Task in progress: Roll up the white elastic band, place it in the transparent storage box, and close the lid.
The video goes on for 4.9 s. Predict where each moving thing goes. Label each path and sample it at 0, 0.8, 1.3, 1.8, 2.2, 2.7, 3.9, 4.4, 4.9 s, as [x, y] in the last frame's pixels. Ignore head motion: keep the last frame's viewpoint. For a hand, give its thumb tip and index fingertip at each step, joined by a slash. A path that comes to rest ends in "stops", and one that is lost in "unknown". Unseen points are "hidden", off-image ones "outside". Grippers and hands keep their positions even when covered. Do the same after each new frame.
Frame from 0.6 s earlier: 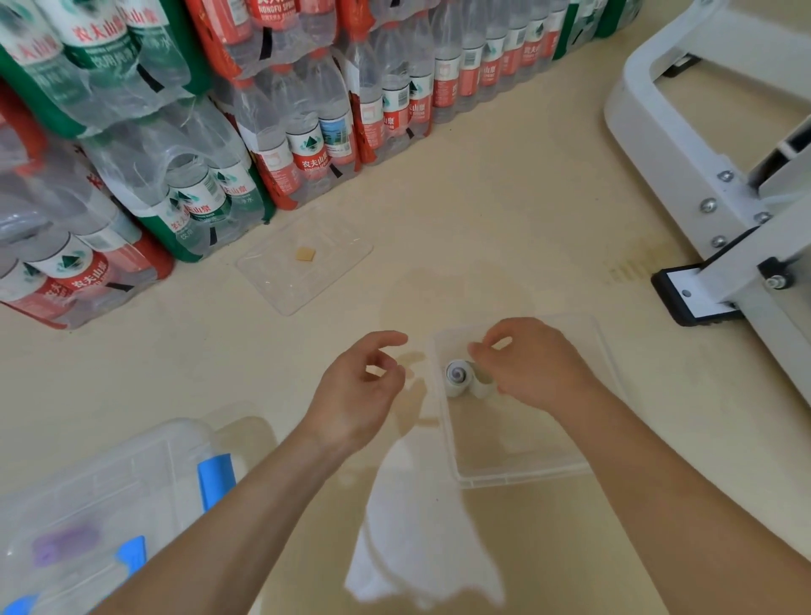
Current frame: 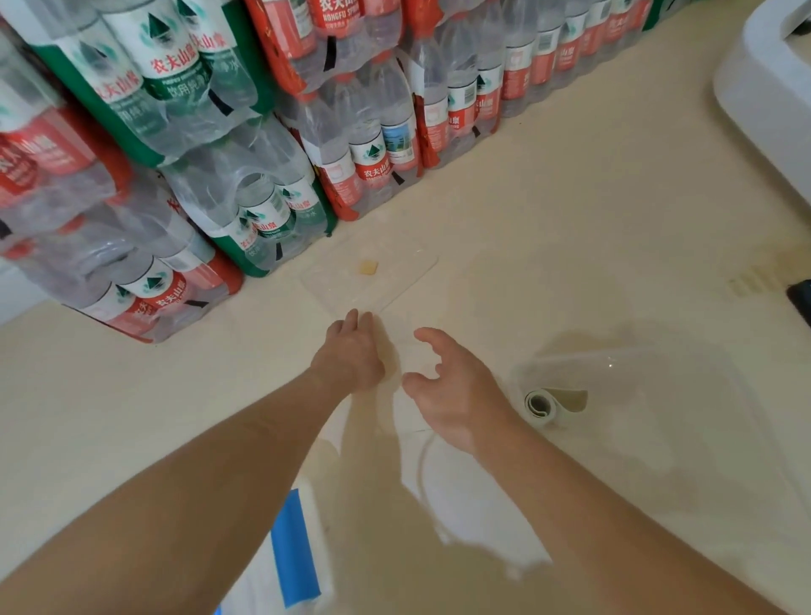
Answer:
transparent plastic lid with yellow sticker: [369, 269] [461, 217] [721, 481] [660, 451] [647, 461] [635, 487] [642, 491] [638, 492] [554, 479]
left hand: [370, 360]/[366, 317] [367, 287]/[379, 289] [554, 432]/[535, 389] [532, 422]/[517, 387] [525, 434]/[503, 389] [502, 460]/[499, 416] [557, 574]/[527, 568] [547, 561]/[505, 534] outside/[485, 578]
right hand: [405, 367]/[411, 324] [587, 204]/[641, 64] outside [785, 433]/[756, 391] [752, 445]/[739, 427] [749, 471]/[738, 466] [787, 582]/[774, 559] [796, 593]/[797, 548] [692, 573]/[671, 492]

